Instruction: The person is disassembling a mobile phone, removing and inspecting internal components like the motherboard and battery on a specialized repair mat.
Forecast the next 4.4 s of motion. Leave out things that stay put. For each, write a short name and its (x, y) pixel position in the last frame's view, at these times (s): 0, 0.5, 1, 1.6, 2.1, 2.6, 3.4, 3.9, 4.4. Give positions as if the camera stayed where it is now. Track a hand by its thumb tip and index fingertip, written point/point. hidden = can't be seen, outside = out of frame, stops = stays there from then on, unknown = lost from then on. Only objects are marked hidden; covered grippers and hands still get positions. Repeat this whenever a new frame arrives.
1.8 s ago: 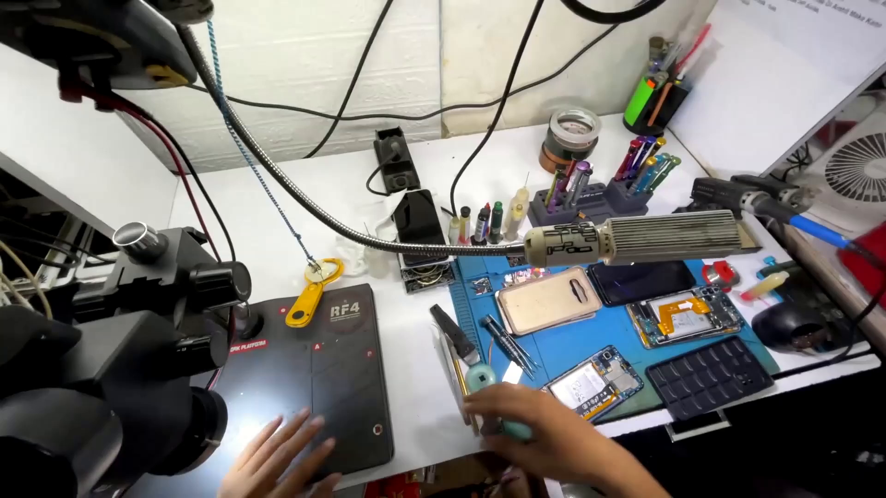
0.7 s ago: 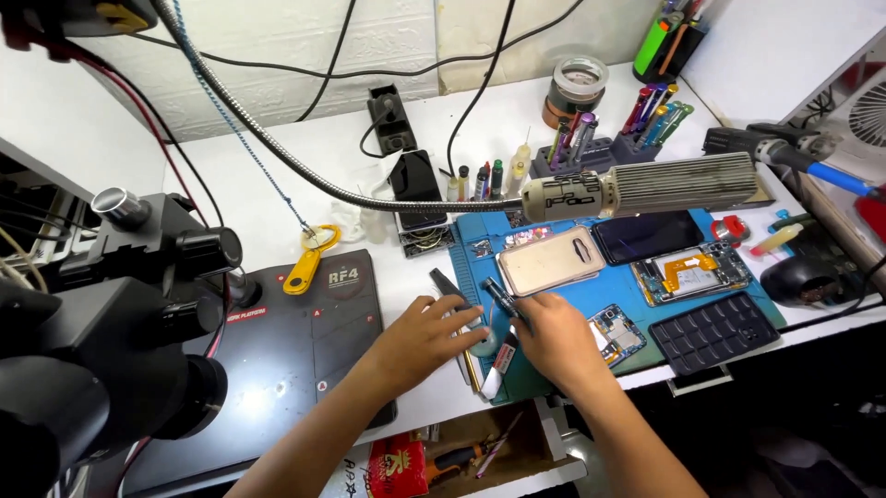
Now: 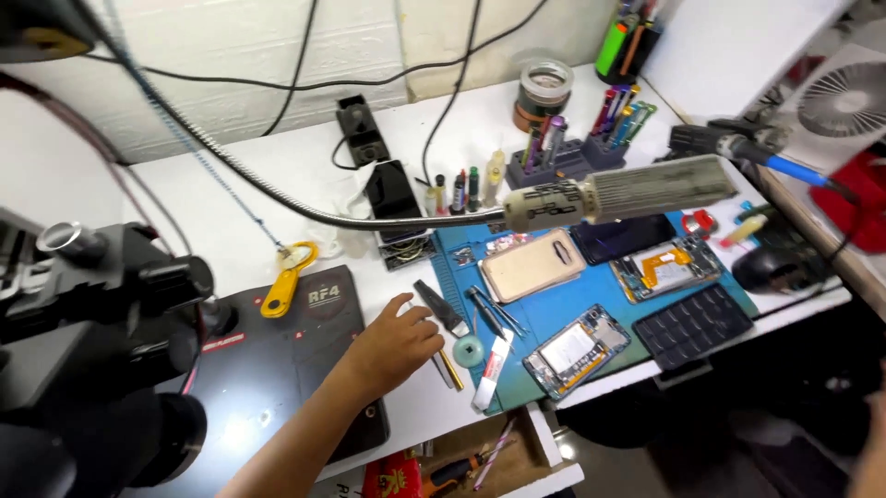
gold phone case: (532, 266) (532, 266) (532, 266) (532, 266) (532, 266) (517, 271) (739, 250) hidden hidden
bunch of cutter knife, tweezers and yellow pick: (443, 325) (424, 323) (430, 334) (437, 336) (453, 252) (452, 242) (446, 253) stops
bunch of slim metal precision tools: (494, 313) (494, 313) (476, 306) (476, 290) (495, 231) (504, 244) stops
left hand: (416, 351)/(427, 349) (397, 327)/(410, 323) (411, 333)/(433, 315) (420, 321)/(431, 314) (434, 272)/(445, 242) (447, 279)/(459, 240) (486, 313)/(487, 272) (505, 307)/(498, 267) (518, 309)/(501, 264)
right hand: (675, 278)/(675, 267) (704, 328)/(705, 301) (493, 332)/(493, 318) (489, 308)/(480, 285) (513, 222)/(501, 214) (558, 286)/(517, 248) (758, 297)/(758, 220) unknown

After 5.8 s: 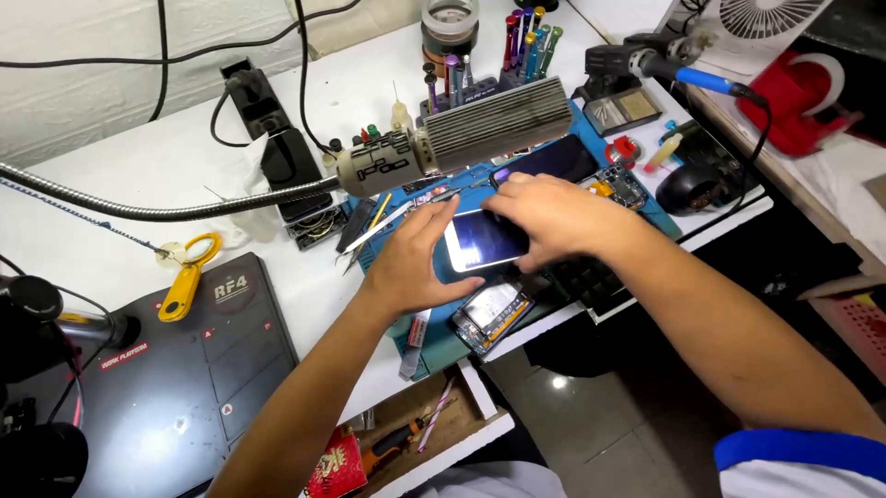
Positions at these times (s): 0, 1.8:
white and gold smartphone: (487, 238) outside
right hand: (524, 269)/(497, 216) outside

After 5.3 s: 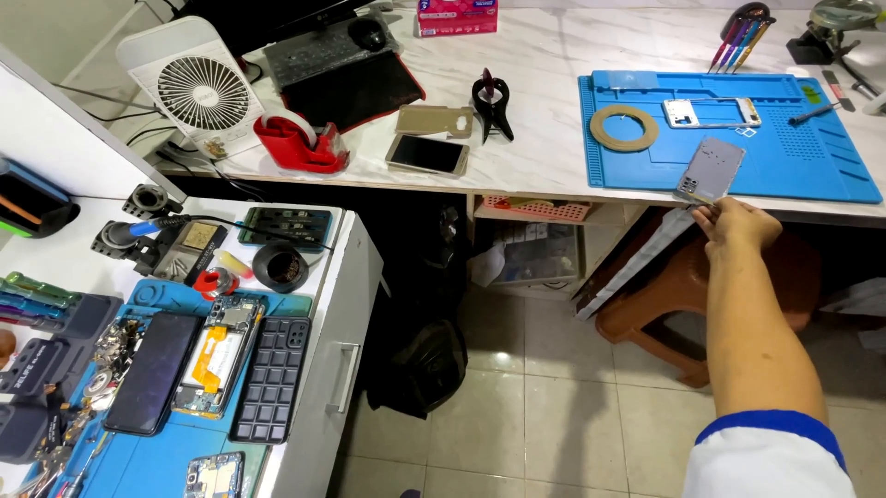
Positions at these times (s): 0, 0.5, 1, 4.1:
grey phone back cover: (710, 172) (712, 176) (606, 227) (201, 348)
right hand: (719, 205)/(725, 205) (725, 211)/(728, 211) (638, 261)/(641, 262) unknown

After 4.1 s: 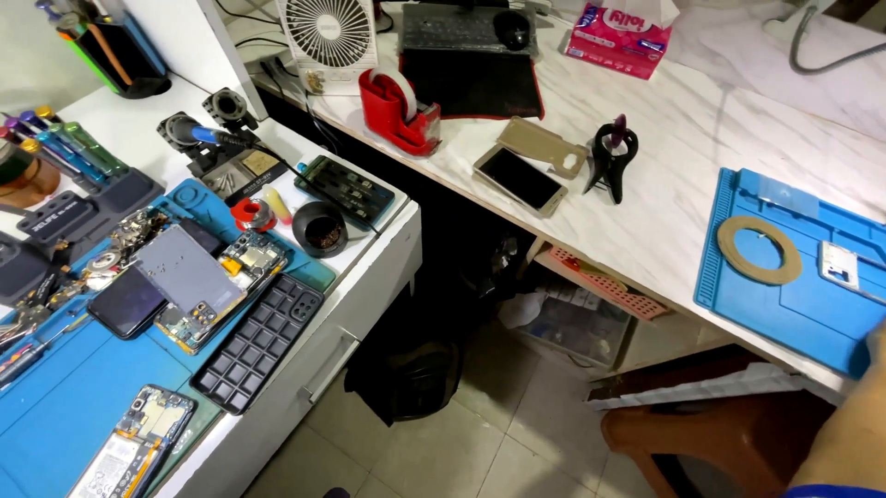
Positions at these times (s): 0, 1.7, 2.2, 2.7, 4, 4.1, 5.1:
white phone midframe: (856, 273) hidden hidden (283, 304) (74, 348) (72, 351) (17, 362)

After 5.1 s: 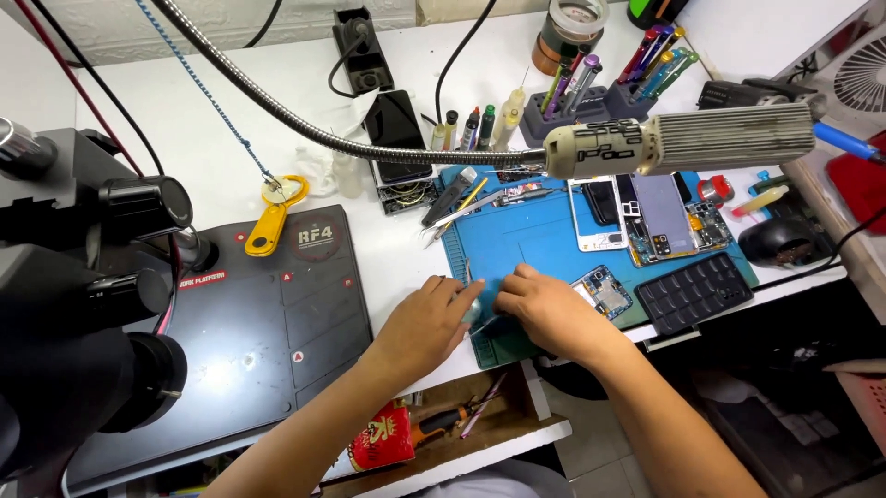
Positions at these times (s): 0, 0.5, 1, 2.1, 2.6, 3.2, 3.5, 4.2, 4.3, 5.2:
opened phone with white battery: (598, 295) (598, 295) (598, 295) (598, 295) (586, 307) (597, 300) (581, 291) (540, 303) (539, 306) (514, 267)
teal solder wick spool: (471, 310) (467, 254) stops
flat metal pry tool with red label: (487, 322) (539, 209) stops
left hand: (463, 320)/(478, 285) (501, 309)/(517, 277) outside outside (585, 350)/(567, 293) (589, 350)/(572, 304) (599, 340)/(565, 290) (535, 314)/(535, 298) (533, 315)/(533, 299) (516, 283)/(508, 266)
right hand: (514, 306)/(504, 306) (565, 236)/(561, 221) (522, 463)/(516, 457) (641, 387)/(631, 376) (604, 370)/(601, 343) (610, 364)/(607, 338) (616, 319)/(616, 293) (553, 277)/(545, 277) (552, 276)/(546, 279) (545, 316)/(535, 327)

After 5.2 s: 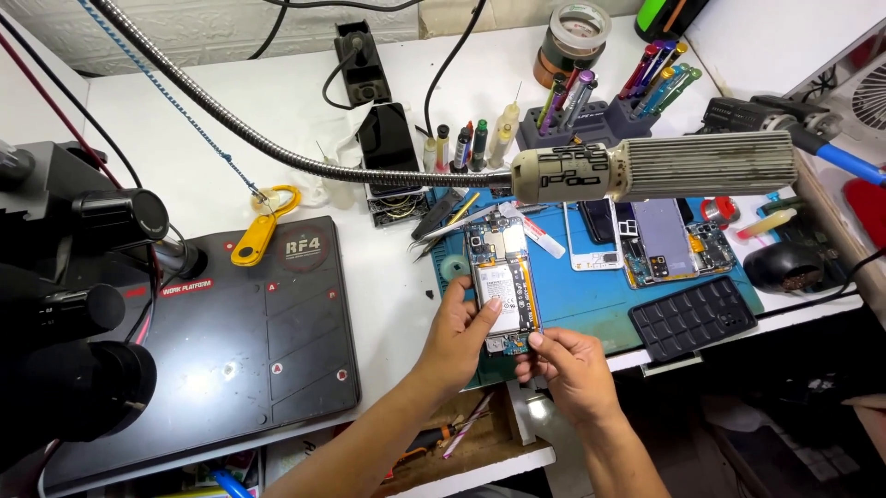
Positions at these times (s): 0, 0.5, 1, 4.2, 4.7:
opened phone with white battery: (501, 285) (510, 313) (506, 318) (470, 328) (470, 328)
left hand: (498, 302)/(493, 284) (502, 329)/(500, 297) (499, 334)/(497, 299) outside outside
right hand: (530, 337)/(520, 348) (532, 296)/(524, 292) (514, 291)/(508, 293) unknown

